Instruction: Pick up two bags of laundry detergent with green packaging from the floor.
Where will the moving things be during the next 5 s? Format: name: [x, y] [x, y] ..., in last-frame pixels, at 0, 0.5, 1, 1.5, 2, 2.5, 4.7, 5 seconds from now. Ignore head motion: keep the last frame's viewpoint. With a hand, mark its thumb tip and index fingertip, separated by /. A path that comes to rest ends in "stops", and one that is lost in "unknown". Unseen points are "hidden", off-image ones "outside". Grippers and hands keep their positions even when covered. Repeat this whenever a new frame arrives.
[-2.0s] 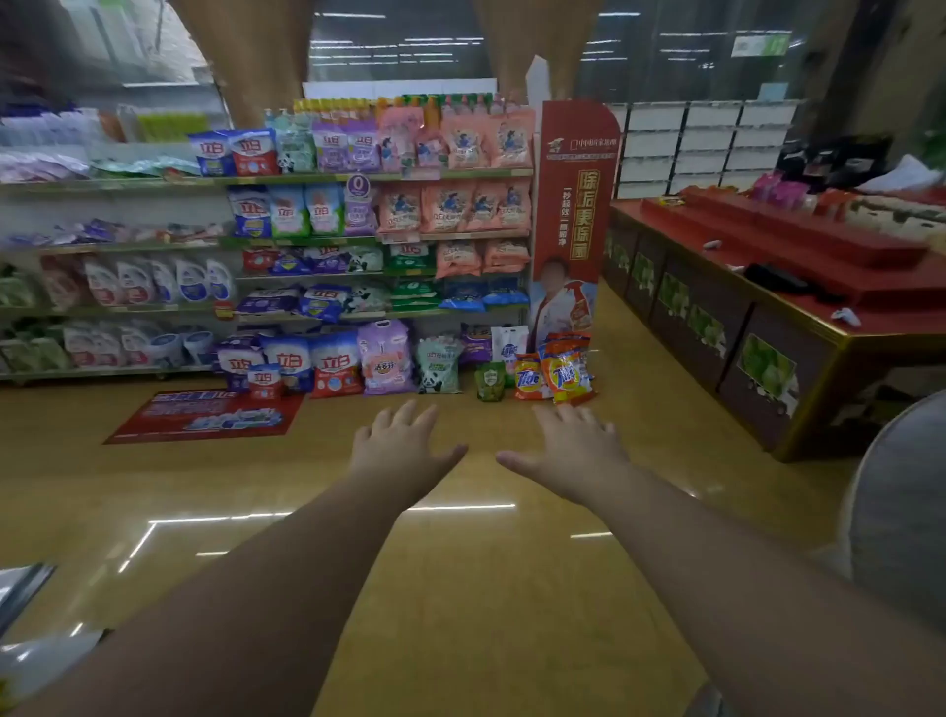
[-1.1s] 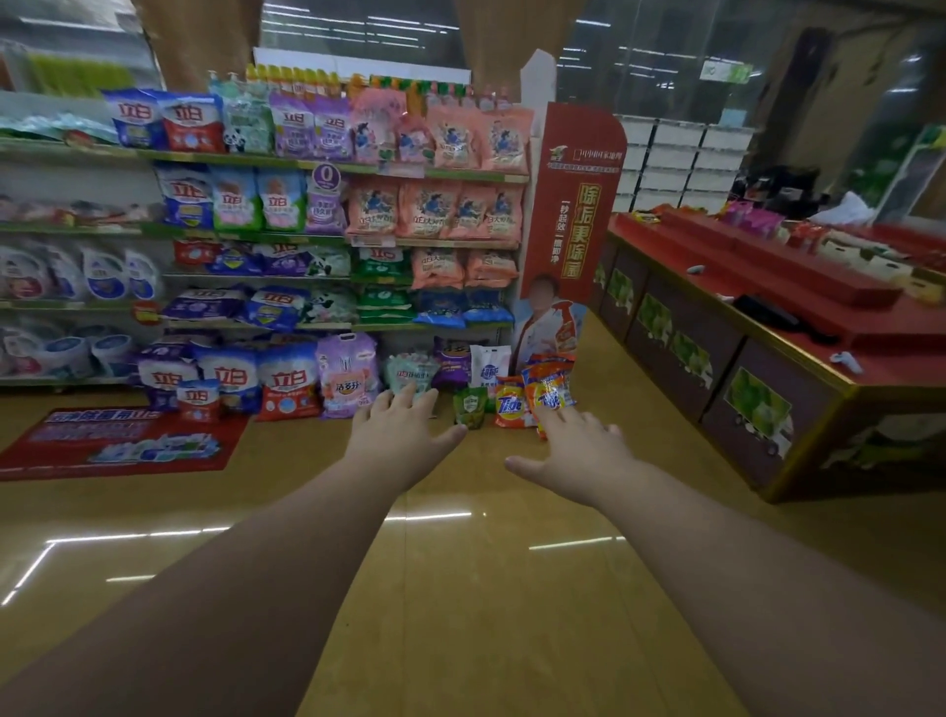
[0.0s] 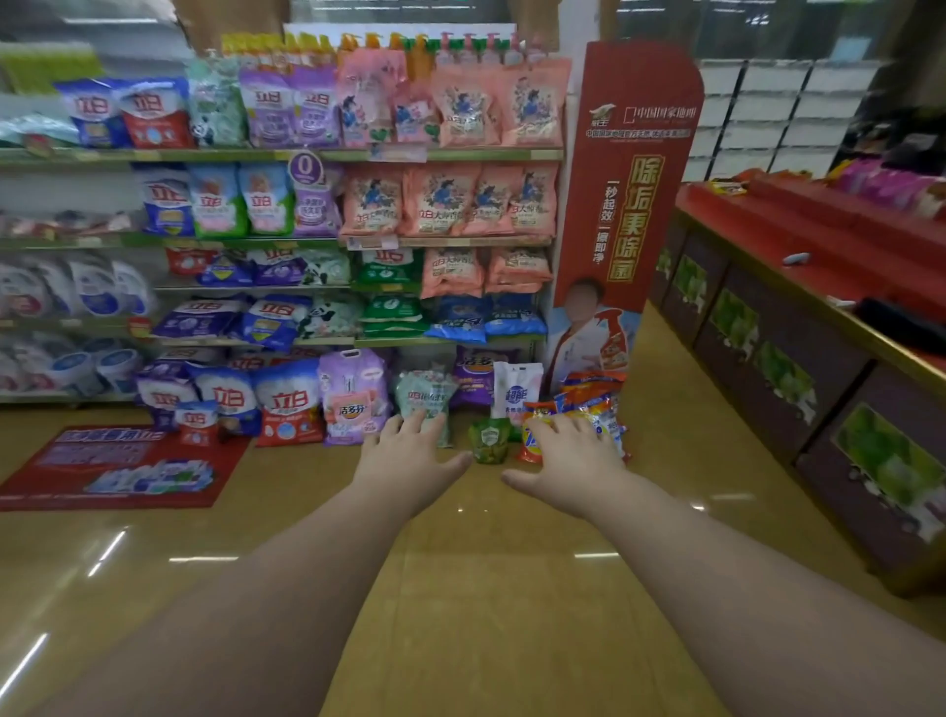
left hand: [472, 447]/[441, 406] [449, 356]/[431, 335] [460, 343]/[443, 328] [500, 323]/[480, 316] [498, 317]/[482, 312] [478, 322]/[468, 320] [485, 449]/[480, 447] [486, 447]/[481, 446]
right hand: [500, 470]/[530, 416] [460, 383]/[490, 351] [472, 358]/[498, 336] [504, 339]/[518, 327] [505, 329]/[517, 320] [483, 332]/[496, 325] [492, 449]/[496, 442] [493, 450]/[496, 442]

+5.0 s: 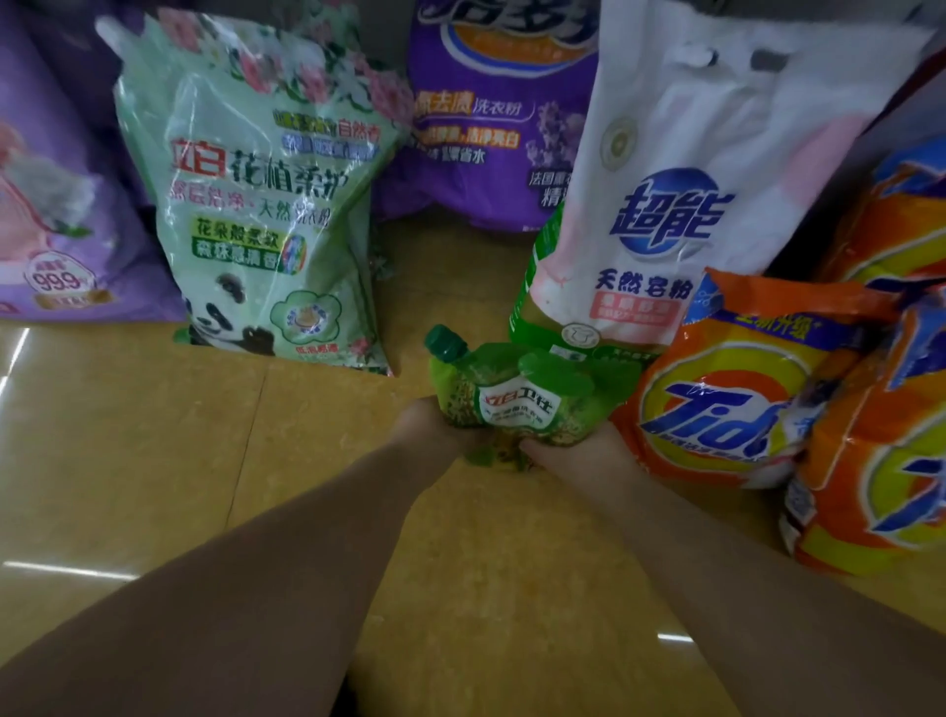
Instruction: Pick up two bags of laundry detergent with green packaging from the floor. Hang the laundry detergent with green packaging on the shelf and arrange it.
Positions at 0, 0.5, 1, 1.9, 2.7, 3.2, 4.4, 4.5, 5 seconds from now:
green detergent pouch with spout: [520, 401] [561, 319] hidden hidden hidden hidden hidden hidden hidden
left hand: [491, 432]/[474, 410] [513, 376]/[464, 324] unknown
right hand: [520, 447]/[533, 412] [573, 407]/[595, 332] unknown

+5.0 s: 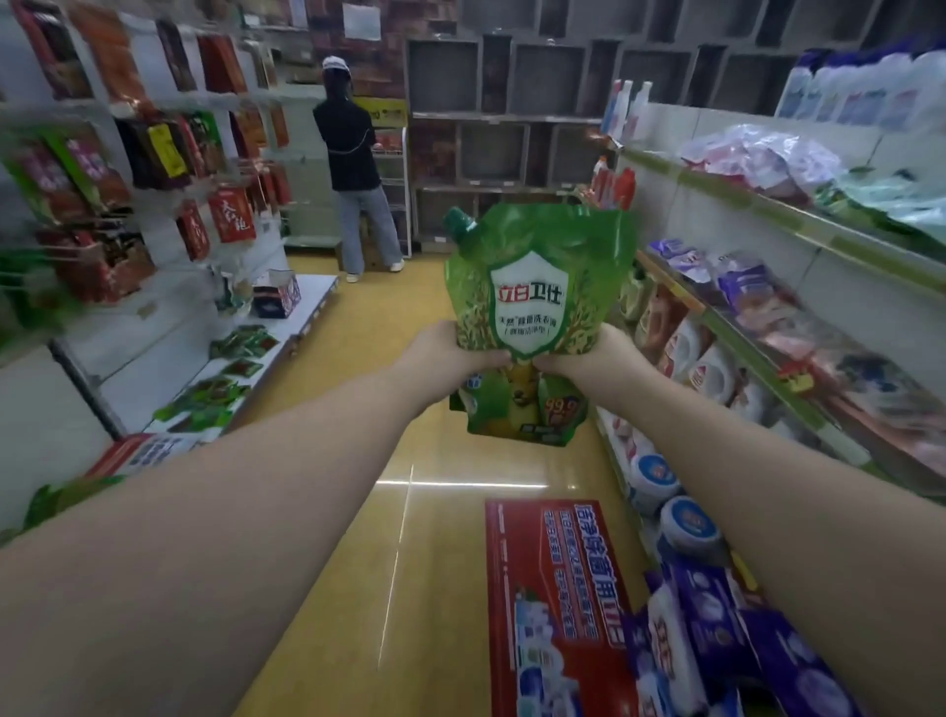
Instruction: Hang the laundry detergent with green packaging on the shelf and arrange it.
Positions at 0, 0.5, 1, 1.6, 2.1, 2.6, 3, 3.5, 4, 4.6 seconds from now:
green detergent pouch with spout: [529, 318] [538, 255] [537, 199] [627, 195] [706, 195] [747, 191] [745, 191] [755, 196] [780, 192] [803, 165]
left hand: [513, 351]/[496, 342] [525, 271]/[514, 268] [523, 212]/[521, 211] [614, 202]/[613, 200] [690, 203]/[693, 201] [728, 199]/[735, 198] [728, 200]/[740, 200] [738, 205]/[744, 199] [763, 197]/[771, 199] [780, 154]/[791, 172]
right hand: [530, 358]/[537, 330] [538, 276]/[541, 262] [531, 215]/[534, 199] [623, 206]/[629, 200] [699, 206]/[706, 201] [734, 204]/[745, 193] [726, 204]/[741, 191] [738, 206]/[753, 200] [765, 192]/[785, 191] [799, 173]/[811, 166]

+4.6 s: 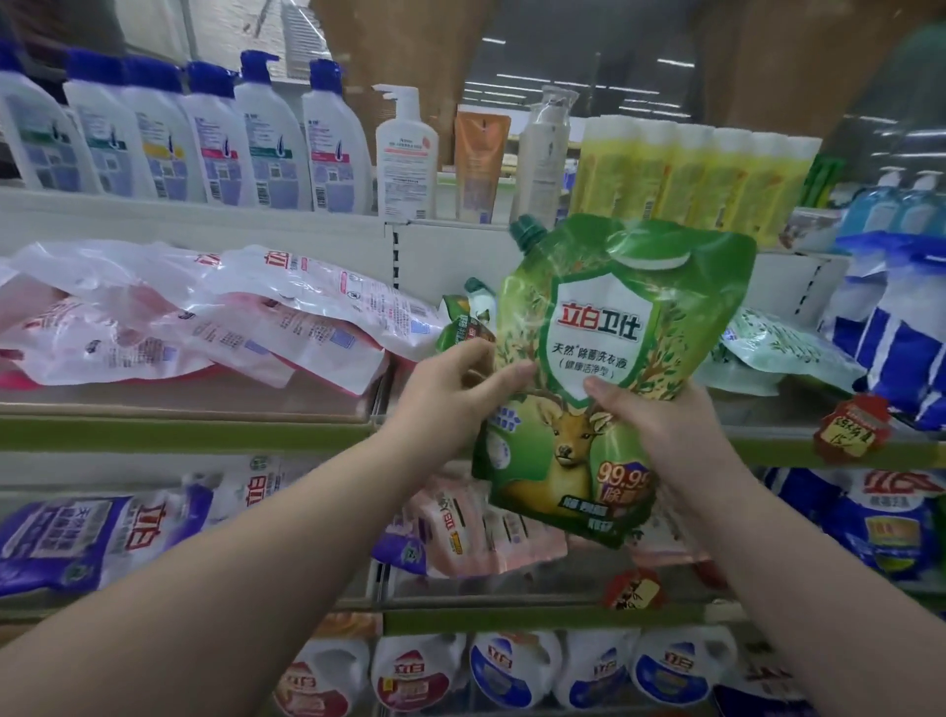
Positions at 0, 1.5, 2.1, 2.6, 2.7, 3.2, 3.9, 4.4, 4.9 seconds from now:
green detergent pouch with spout: [599, 373] outside outside outside outside [889, 297] [866, 293] [885, 295] [890, 295]
green detergent pouch with spout: [788, 349] [788, 349] [776, 323] [825, 310] [839, 309] [852, 286] [826, 278] [847, 287] [840, 280]
green detergent pouch with spout: [732, 373] [732, 373] [732, 373] [732, 373] [732, 373] [732, 373] [732, 373] [732, 373] [703, 329]
left hand: [536, 366]/[517, 375] [783, 343]/[774, 399] [790, 341]/[776, 363] [786, 286]/[784, 276] [807, 277]/[801, 264] [873, 296]/[841, 284] [829, 343]/[803, 263] [821, 337]/[802, 305] [649, 310]/[641, 310]
right hand: [582, 385]/[587, 363] [943, 295]/outside outside outside [938, 257]/outside [843, 339]/[863, 300] [818, 344]/[839, 298] [862, 318]/[902, 291] [746, 321]/[746, 303]

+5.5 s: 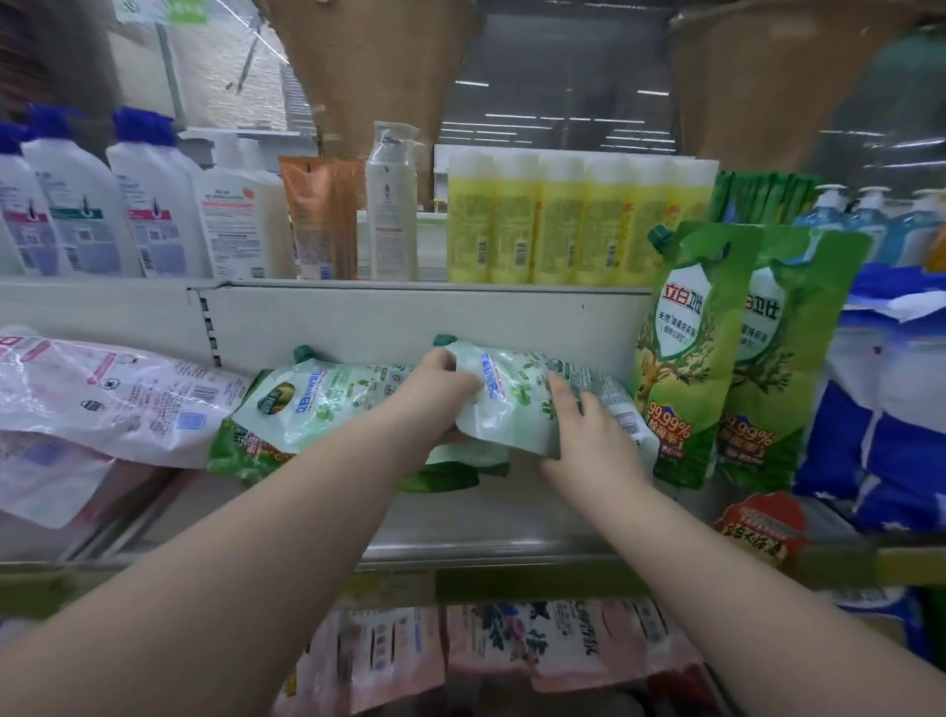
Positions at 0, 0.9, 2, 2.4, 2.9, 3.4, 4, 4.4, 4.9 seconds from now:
green detergent pouch with spout: [780, 355] [782, 358] [711, 353] stops
green detergent pouch with spout: [535, 399] [604, 349] [567, 355] [554, 341] stops
green detergent pouch with spout: [325, 405] [325, 405] [325, 405] [325, 405] [325, 405] [368, 415] [396, 411] [420, 366] [459, 340]
left hand: [475, 386]/[471, 379] [639, 417]/[605, 330] [587, 418]/[566, 320] [444, 381]/[435, 367] [326, 416]/[309, 397] [306, 409]/[261, 380] [285, 405]/[261, 377] [356, 307]/[394, 301] [502, 431]/[459, 321]
right hand: [534, 455]/[551, 367] [768, 378]/[810, 356] [675, 410]/[704, 369] [725, 293]/[714, 309] [366, 432]/[370, 394] [344, 483]/[332, 387] [359, 437]/[366, 375] [448, 347]/[420, 328] [471, 334]/[463, 317]

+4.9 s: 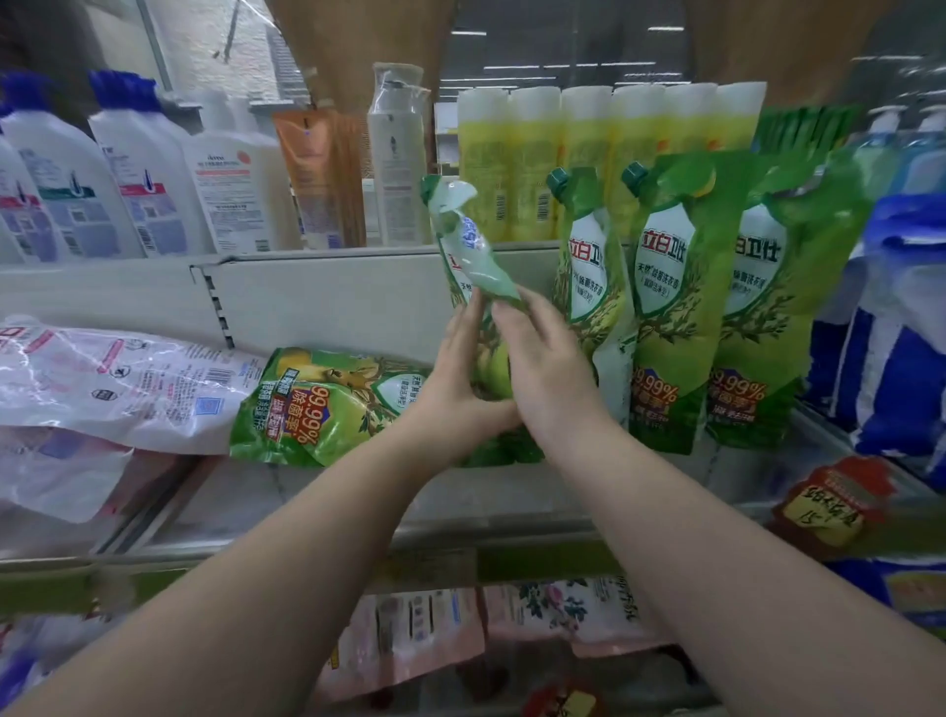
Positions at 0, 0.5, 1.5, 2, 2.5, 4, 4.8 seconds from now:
green detergent pouch with spout: [769, 303] [769, 303] [769, 303] [769, 303] [769, 303] [720, 304] [731, 245]
green detergent pouch with spout: [488, 303] [544, 296] [535, 309] [524, 312] [522, 312] [492, 315] [492, 315]
green detergent pouch with spout: [355, 407] [355, 407] [311, 397] [423, 339] [456, 316] [417, 326] [405, 329]
left hand: [539, 401]/[484, 282] [540, 365]/[532, 294] [378, 388]/[408, 358] [450, 295]/[447, 294] [496, 333]/[433, 289] [376, 319]/[405, 335] [375, 319]/[390, 353]
right hand: [502, 295]/[489, 277] [479, 365]/[530, 314] [553, 306]/[535, 304] [531, 309]/[535, 301] [523, 382]/[513, 364] [702, 306]/[694, 348] [615, 289]/[620, 300]

